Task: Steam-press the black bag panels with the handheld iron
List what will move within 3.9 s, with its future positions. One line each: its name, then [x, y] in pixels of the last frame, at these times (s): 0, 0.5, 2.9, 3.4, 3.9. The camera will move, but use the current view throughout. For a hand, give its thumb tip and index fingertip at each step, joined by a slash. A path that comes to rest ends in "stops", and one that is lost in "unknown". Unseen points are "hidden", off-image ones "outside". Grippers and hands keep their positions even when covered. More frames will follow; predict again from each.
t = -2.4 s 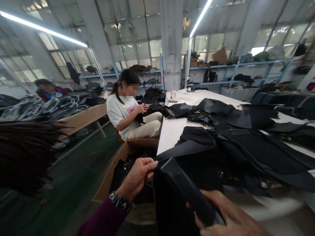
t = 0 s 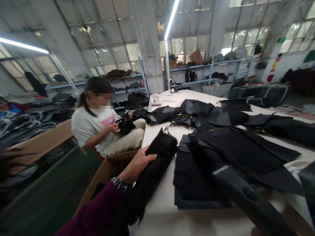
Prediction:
black bag panel with gold zipper: [150, 174] [145, 191] [161, 194] [161, 192] [150, 212]
left hand: [161, 155]/[163, 148] [155, 175]/[156, 162] outside [128, 172]/[133, 168] [115, 176]/[113, 191]

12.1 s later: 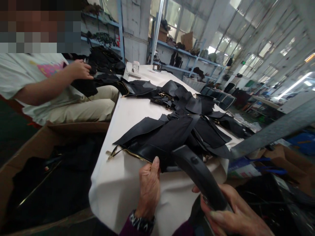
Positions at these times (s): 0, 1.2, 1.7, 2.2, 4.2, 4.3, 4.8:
black handheld electric trimmer: [204, 178] hidden hidden [155, 169] [165, 139] [154, 133] [175, 121]
black bag panel with gold zipper: [157, 141] [156, 142] [161, 139] [160, 136] [148, 150] [146, 149] [152, 144]
left hand: [158, 157]/[157, 173] [172, 172]/[176, 186] [136, 143]/[135, 149] [129, 150]/[130, 144] [138, 131]/[136, 118] stops

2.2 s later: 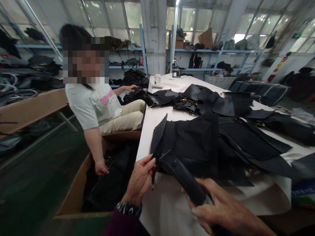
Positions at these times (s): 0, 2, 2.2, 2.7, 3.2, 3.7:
black handheld electric trimmer: [186, 182] [193, 150] [181, 143] [203, 130] [226, 153] [189, 149]
black bag panel with gold zipper: [187, 146] [176, 160] [174, 158] [179, 153] [179, 154] [172, 150]
left hand: [159, 159]/[159, 153] [165, 140]/[162, 128] [165, 141]/[163, 129] [163, 141]/[161, 130] [185, 155]/[187, 151] [184, 160]/[188, 159]
right hand: [194, 210]/[185, 189] [197, 165]/[190, 156] [184, 161]/[180, 152] [199, 141]/[194, 139] [229, 170]/[219, 164] [188, 156]/[187, 155]

